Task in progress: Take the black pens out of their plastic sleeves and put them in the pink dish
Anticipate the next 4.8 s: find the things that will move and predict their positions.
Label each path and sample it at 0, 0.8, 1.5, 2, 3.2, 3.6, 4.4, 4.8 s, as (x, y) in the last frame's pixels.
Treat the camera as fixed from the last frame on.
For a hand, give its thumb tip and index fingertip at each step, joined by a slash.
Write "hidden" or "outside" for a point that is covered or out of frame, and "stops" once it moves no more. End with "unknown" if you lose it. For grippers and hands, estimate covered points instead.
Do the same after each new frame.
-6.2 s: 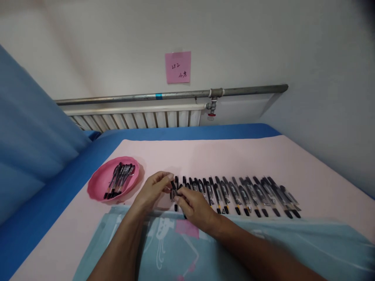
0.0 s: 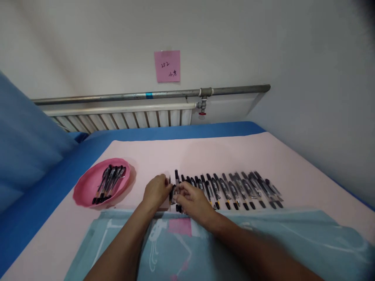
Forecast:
black gel pen: (178, 190) (186, 192) (184, 192) (182, 195) (181, 196) (181, 197) (181, 196) (184, 195)
thin black ink refill: (170, 186) (163, 180) (167, 164) (162, 161) (161, 163) (162, 163) (161, 162) (168, 167)
left hand: (169, 184)/(168, 184) (166, 182)/(163, 188) (167, 163)/(165, 164) (165, 161)/(162, 162) (165, 162)/(161, 164) (164, 162)/(161, 164) (164, 161)/(161, 164) (171, 167)/(168, 169)
right hand: (176, 196)/(176, 193) (184, 195)/(183, 196) (183, 197)/(182, 199) (182, 200)/(180, 201) (182, 201)/(181, 203) (182, 201)/(182, 203) stops

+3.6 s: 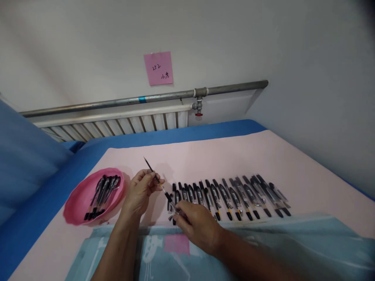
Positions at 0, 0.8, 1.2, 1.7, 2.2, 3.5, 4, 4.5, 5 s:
black gel pen: (176, 210) (176, 210) (180, 208) (182, 201) (182, 203) (178, 210) (179, 210) (178, 211) (177, 213)
thin black ink refill: (154, 173) (153, 173) (161, 178) (178, 184) (176, 185) hidden hidden hidden hidden
left hand: (156, 172)/(154, 174) (156, 172)/(154, 174) (164, 178)/(161, 179) (165, 203)/(162, 203) (168, 216)/(169, 217) (164, 181)/(164, 179) (169, 187)/(169, 186) (173, 185)/(171, 187) (172, 186)/(174, 187)
right hand: (177, 215)/(178, 217) (177, 214)/(179, 217) (177, 213)/(180, 215) (180, 203)/(180, 205) (180, 206)/(179, 205) (177, 214)/(179, 218) (178, 213)/(180, 217) (177, 213)/(181, 216) (175, 217)/(180, 223)

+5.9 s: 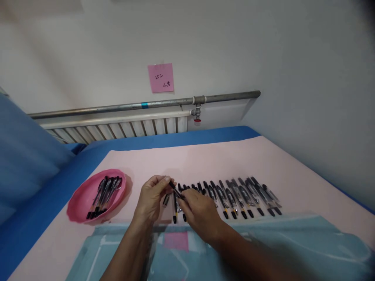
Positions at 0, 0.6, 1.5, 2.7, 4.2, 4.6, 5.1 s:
black gel pen: (183, 198) (180, 205) (181, 202) (180, 207) (181, 208) (186, 196) (182, 204)
clear pen cap with black clip: (166, 200) (166, 200) (166, 200) (166, 200) (166, 200) (166, 200) (162, 181)
left hand: (171, 176)/(170, 180) (169, 178)/(174, 176) (168, 178)/(172, 177) (173, 180)/(174, 181) (175, 181)/(172, 186) (171, 179)/(173, 182) (167, 184)/(164, 183)
right hand: (182, 198)/(182, 203) (179, 199)/(176, 210) (179, 202)/(181, 208) (178, 203)/(180, 215) (177, 205)/(181, 216) (184, 193)/(182, 200) (180, 200)/(182, 211)

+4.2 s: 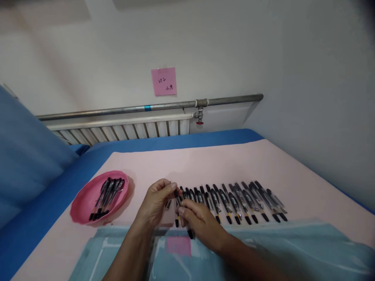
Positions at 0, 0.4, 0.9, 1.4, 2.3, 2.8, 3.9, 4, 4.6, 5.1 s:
black gel pen: (183, 212) (189, 199) (184, 207) (178, 211) (181, 211) (183, 211) (99, 186) (94, 184) hidden hidden
black gel pen: (176, 209) (176, 209) (176, 209) (176, 209) (176, 209) (176, 209) (176, 209) (176, 209) (174, 215) (224, 260)
clear pen cap with black clip: (168, 205) (168, 205) (165, 183) (164, 180) (167, 180) (178, 183) (102, 178) (96, 177) hidden hidden
left hand: (178, 184)/(175, 189) (173, 182)/(175, 185) (170, 186)/(166, 186) (165, 179)/(165, 178) (169, 179)/(169, 177) (183, 186)/(179, 194) unknown
right hand: (180, 208)/(183, 220) (187, 196)/(185, 203) (182, 204)/(184, 214) (178, 214)/(180, 223) (180, 211)/(182, 221) (182, 205)/(183, 214) (184, 204)/(181, 206) (185, 205)/(182, 207) (206, 206)/(202, 204) (205, 210)/(202, 217)

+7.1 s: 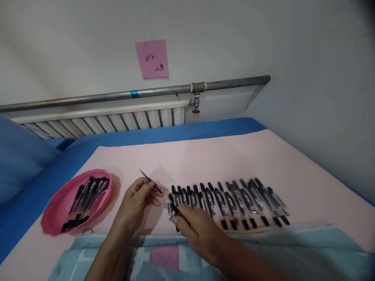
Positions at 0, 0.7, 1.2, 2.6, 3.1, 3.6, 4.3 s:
black gel pen: (183, 218) (193, 210) (191, 208) (186, 221) (185, 225) (188, 223) (191, 219)
thin black ink refill: (152, 183) (185, 191) (182, 191) hidden hidden hidden hidden
left hand: (156, 183)/(155, 187) (167, 209)/(165, 211) (169, 216)/(172, 220) (164, 205)/(161, 205) (163, 208)/(163, 207) (168, 197)/(167, 196) (174, 195)/(173, 198)
right hand: (175, 217)/(181, 226) (184, 201)/(189, 213) (183, 205)/(191, 215) (179, 218)/(181, 223) (179, 223)/(181, 222) (177, 218)/(173, 219) (179, 212)/(179, 218)

